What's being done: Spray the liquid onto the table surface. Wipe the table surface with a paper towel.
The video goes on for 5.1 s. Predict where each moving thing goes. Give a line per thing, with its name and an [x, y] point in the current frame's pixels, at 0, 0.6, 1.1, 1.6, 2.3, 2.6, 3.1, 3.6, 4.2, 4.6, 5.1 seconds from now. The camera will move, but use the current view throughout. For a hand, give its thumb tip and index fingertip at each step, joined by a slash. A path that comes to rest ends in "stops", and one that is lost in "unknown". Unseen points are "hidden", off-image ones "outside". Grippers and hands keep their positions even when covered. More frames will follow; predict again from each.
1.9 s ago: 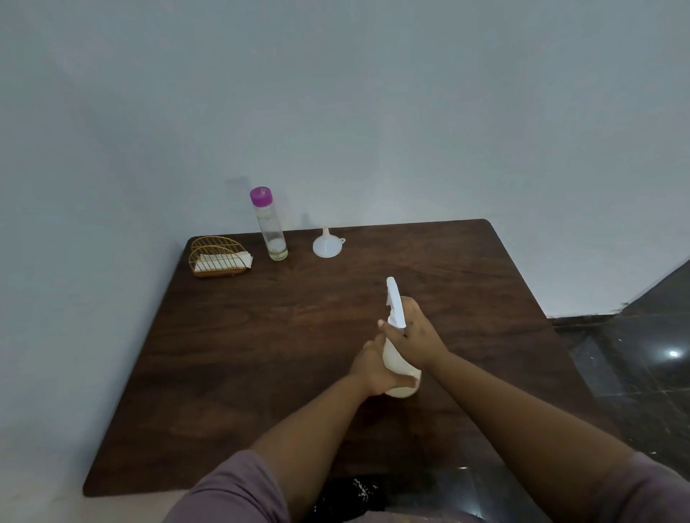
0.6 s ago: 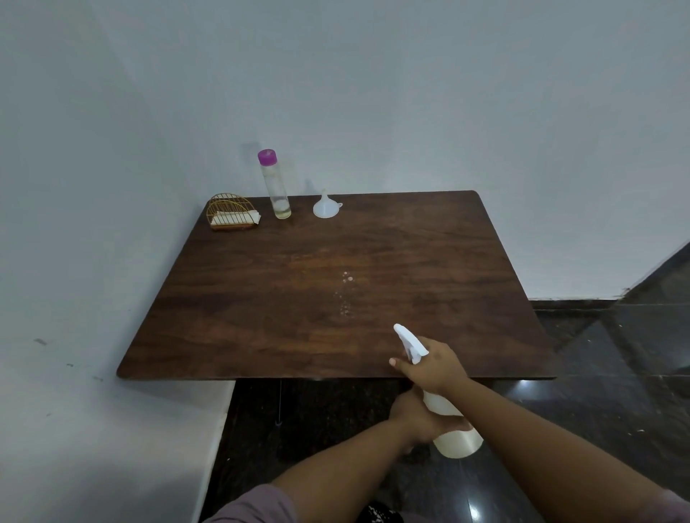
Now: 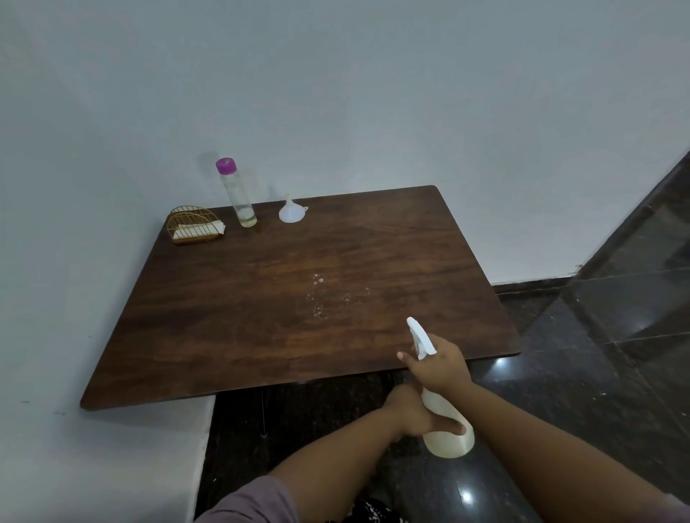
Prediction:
white plastic spray bottle: [440, 403] [377, 250] [349, 187] [342, 190] stops
white paper towel: hidden hidden hidden hidden hidden hidden hidden [212, 226] [189, 208] [194, 204] [310, 263]
left hand: [465, 428]/[439, 391] [390, 274]/[375, 243] [351, 201]/[345, 180] [342, 199]/[337, 180] [277, 231]/[265, 216] [210, 249]/[190, 236] [206, 275]/[186, 257] [207, 277]/[187, 258] [207, 276]/[187, 257] [204, 251]/[192, 255] [298, 259]/[297, 261]
right hand: [399, 352]/[416, 356] [365, 281]/[374, 245] [334, 210]/[349, 184] [331, 206]/[343, 185] [286, 226]/[287, 219] [236, 230]/[228, 229] [221, 230]/[216, 226] [218, 228]/[217, 227] [199, 198]/[197, 198] [200, 204]/[201, 203] [306, 261]/[307, 265]

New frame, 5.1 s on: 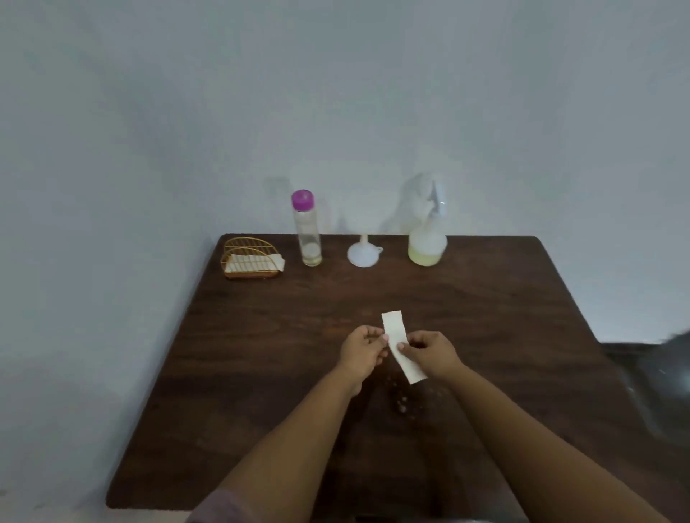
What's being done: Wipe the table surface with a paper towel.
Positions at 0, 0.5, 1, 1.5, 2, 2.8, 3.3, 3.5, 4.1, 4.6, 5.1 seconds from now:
white paper towel: [402, 346] [471, 371] [412, 343] [359, 403] [362, 387] [362, 429] [355, 439] [404, 359] [403, 335] [349, 314] [321, 325]
left hand: [386, 339]/[385, 340] [363, 476]/[296, 396] [343, 511]/[298, 398] [342, 513]/[298, 398] [341, 515]/[299, 399] [341, 514]/[300, 400] [341, 512]/[301, 398] [341, 510]/[300, 396] [353, 430]/[317, 350] [340, 401]/[308, 328] [340, 401]/[305, 329]
right hand: [398, 344]/[397, 347] [473, 391]/[478, 374] [430, 339]/[419, 332] [363, 420]/[350, 403] [348, 405]/[335, 395] [370, 446]/[351, 418] [347, 468]/[327, 439] [414, 377]/[400, 352] [408, 353]/[399, 334] [355, 330]/[344, 312] [328, 342]/[319, 321]

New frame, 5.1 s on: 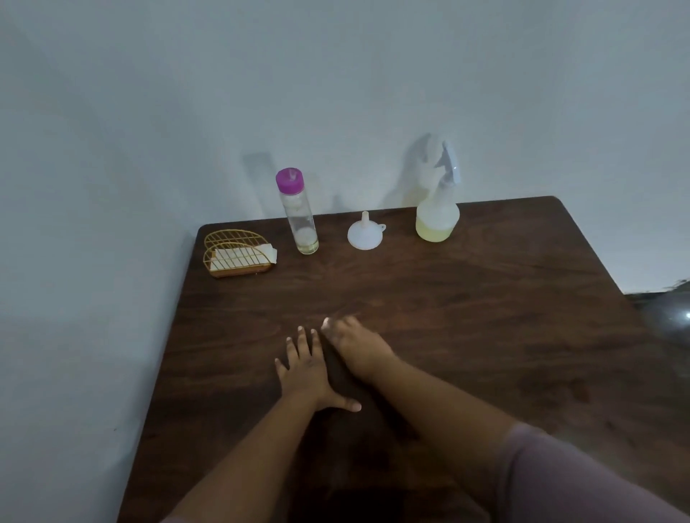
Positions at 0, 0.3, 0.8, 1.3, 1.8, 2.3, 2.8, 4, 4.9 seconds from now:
white paper towel: [328, 324] [468, 310] [457, 375] [403, 446] [373, 495] [440, 465] [459, 401] [521, 396] [683, 316]
left hand: [358, 408]/[309, 329] [367, 405]/[324, 337] [366, 448]/[345, 409] [365, 497]/[353, 440] [348, 512]/[341, 451] [353, 507]/[335, 443] [337, 471]/[319, 420] [478, 389]/[463, 348] [665, 286]/[654, 265]
right hand: [337, 342]/[324, 319] [463, 329]/[466, 310] [466, 399]/[452, 367] [423, 473]/[397, 435] outside/[364, 484] [444, 485]/[432, 460] [464, 422]/[457, 397] [511, 387]/[516, 403] outside

